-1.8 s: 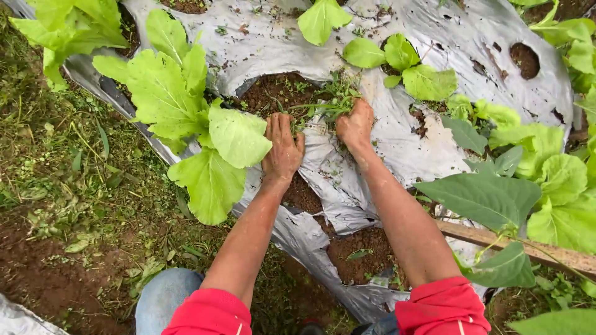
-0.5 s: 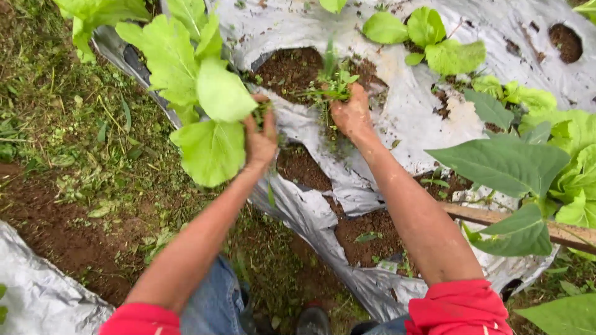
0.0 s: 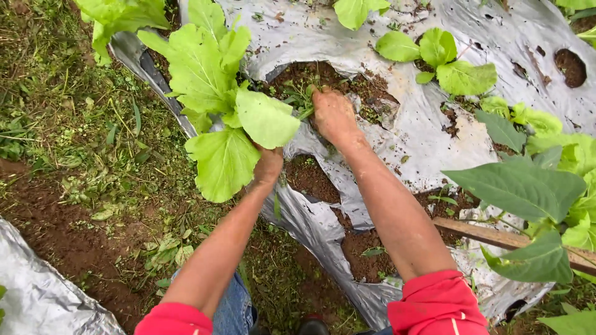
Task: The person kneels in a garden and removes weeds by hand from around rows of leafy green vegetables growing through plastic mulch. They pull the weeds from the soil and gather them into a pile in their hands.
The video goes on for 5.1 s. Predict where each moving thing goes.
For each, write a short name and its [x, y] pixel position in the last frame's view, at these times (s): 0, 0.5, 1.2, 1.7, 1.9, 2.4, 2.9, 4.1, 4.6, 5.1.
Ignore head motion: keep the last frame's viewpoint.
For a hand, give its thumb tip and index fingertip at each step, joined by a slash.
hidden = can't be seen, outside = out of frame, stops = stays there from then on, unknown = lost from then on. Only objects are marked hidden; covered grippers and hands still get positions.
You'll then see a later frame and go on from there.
bunch of green weeds: [303, 100] [285, 96] [310, 91] [343, 81] [360, 86] [363, 209] [192, 76] outside outside outside
left hand: [273, 132]/[261, 126] [273, 141]/[265, 142] [272, 153]/[267, 158] [270, 150]/[268, 154] [275, 151]/[273, 151] [338, 169]/[316, 178] outside outside outside outside
right hand: [320, 109]/[315, 90] [305, 109]/[298, 94] [318, 106]/[319, 98] [342, 92]/[343, 94] [339, 95]/[348, 95] [358, 243]/[360, 224] [175, 59]/[198, 77] outside outside outside

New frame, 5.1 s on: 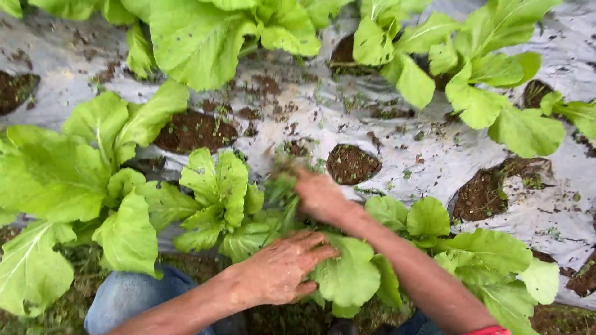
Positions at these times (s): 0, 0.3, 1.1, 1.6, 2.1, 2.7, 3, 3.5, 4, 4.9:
bunch of green weeds: [284, 188] [271, 183] [346, 162] [364, 183] [384, 182] [324, 211] [326, 178] [299, 170] [306, 166] [300, 168]
left hand: [313, 288]/[336, 251] [295, 244]/[298, 205] [287, 200]/[289, 171] [318, 225]/[333, 203] [306, 266]/[353, 253] [294, 248]/[335, 241] [299, 207]/[302, 186] [291, 195]/[289, 165] [293, 182]/[289, 160] [288, 183]/[279, 167]
right hand: [306, 193]/[276, 184] [277, 193]/[263, 181] [355, 159]/[318, 156] [375, 192]/[374, 177] [377, 200]/[375, 185] [339, 212]/[338, 224] [338, 196]/[336, 191] [313, 179]/[313, 170] [316, 179]/[322, 167] [324, 179]/[315, 154]

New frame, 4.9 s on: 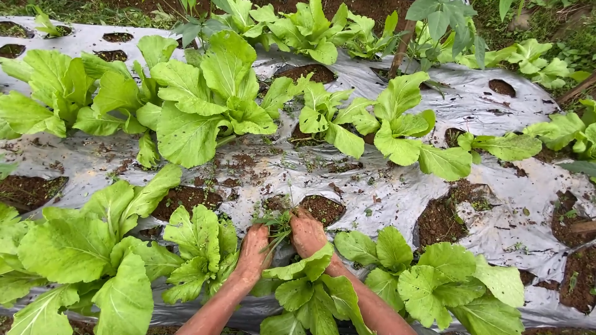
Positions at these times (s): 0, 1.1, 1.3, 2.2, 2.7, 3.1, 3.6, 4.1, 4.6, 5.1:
bunch of green weeds: [278, 223] [284, 223] [280, 222] [269, 235] [271, 239] [273, 238] [279, 231] [308, 203] [327, 211] [323, 211]
left hand: [262, 229]/[258, 223] [267, 240]/[276, 215] [265, 241]/[277, 212] [255, 229]/[259, 236] [256, 259]/[257, 256] [262, 254]/[264, 242] [268, 249]/[272, 227] [278, 240]/[274, 220] [289, 230]/[290, 227] [285, 226]/[287, 223]
right hand: [301, 230]/[289, 209] [295, 233]/[299, 228] [292, 234]/[295, 231] [271, 248]/[271, 229] [275, 249]/[274, 234] [276, 247]/[276, 234] [281, 243]/[283, 233] [303, 222]/[306, 214] [327, 231]/[333, 228] [324, 232]/[330, 228]

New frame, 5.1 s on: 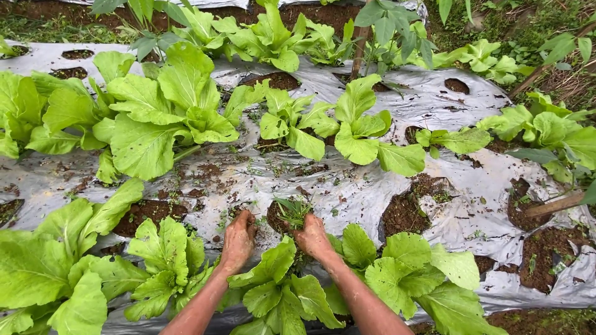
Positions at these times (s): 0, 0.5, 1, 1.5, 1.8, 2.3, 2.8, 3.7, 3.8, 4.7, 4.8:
bunch of green weeds: [294, 213] [286, 217] [277, 220] [278, 218] [277, 235] [278, 230] [265, 218] stops
left hand: [255, 231]/[256, 227] [255, 217]/[255, 217] [265, 223]/[265, 222] [282, 228]/[280, 204] [294, 243]/[292, 212] [292, 250]/[279, 204] [272, 234]/[263, 204] [271, 235]/[262, 205] stops
right hand: [296, 234]/[302, 230] [286, 236]/[297, 230] [256, 234]/[266, 216] [285, 237]/[289, 219] [288, 242]/[291, 216] [284, 234]/[281, 230] [296, 237]/[301, 217] [304, 237]/[307, 226] [314, 233]/[307, 227] [310, 231]/[298, 226] [302, 225]/[300, 238]

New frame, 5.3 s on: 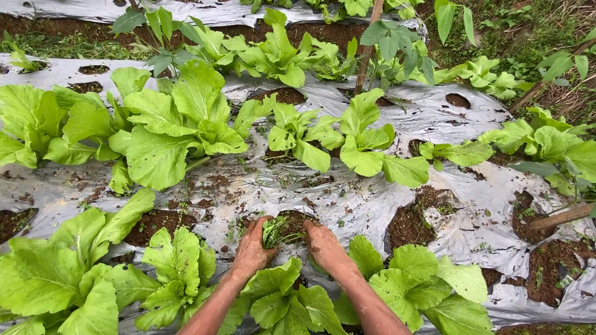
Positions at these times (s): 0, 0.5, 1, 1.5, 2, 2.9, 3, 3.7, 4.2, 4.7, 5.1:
bunch of green weeds: [274, 232] [273, 231] [271, 230] [264, 229] [260, 226] [248, 218] [247, 217] [241, 215] [238, 212] [251, 217] [243, 214]
left hand: [279, 250]/[268, 216] [275, 248]/[270, 218] [276, 245]/[269, 215] [276, 240]/[265, 215] [278, 236]/[259, 211] [255, 226]/[247, 214] [256, 227]/[245, 214] [252, 226]/[240, 213] [247, 221]/[237, 211] [260, 226]/[236, 210] [253, 222]/[227, 210]
right hand: [306, 223]/[315, 243] [295, 232]/[295, 232] [285, 228]/[288, 229] [272, 226]/[278, 216] [282, 218]/[279, 215] [265, 245]/[265, 239] [266, 250]/[266, 245] [274, 229]/[271, 233] [276, 224]/[277, 220] [291, 187]/[295, 182] [266, 184]/[274, 174]

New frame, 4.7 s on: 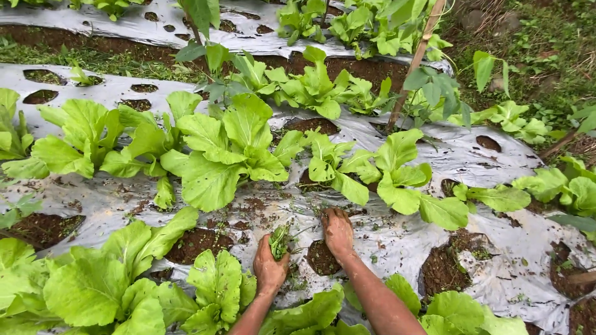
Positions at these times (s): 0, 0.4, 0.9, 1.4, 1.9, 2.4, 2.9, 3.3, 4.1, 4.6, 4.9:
bunch of green weeds: [279, 243] [273, 239] [271, 241] [272, 239] [272, 240] [199, 248] [197, 249] [201, 249] [259, 241] [264, 237] [246, 233]
left hand: [288, 253]/[266, 234] [283, 248]/[258, 234] [282, 248]/[258, 234] [281, 253]/[272, 242] [275, 250]/[267, 240] [212, 249]/[190, 262] [214, 251]/[185, 262] [216, 252]/[187, 260] [266, 254]/[251, 237] [269, 252]/[256, 235] [255, 251]/[244, 236]
right hand: [323, 216]/[326, 211] [300, 212]/[308, 202] [308, 207]/[308, 208] [332, 217]/[333, 215] [320, 226]/[321, 224] [256, 224]/[255, 219] [224, 219]/[225, 217] [220, 220]/[221, 220] [280, 196]/[284, 194] [322, 205]/[321, 204] [307, 218]/[308, 216]

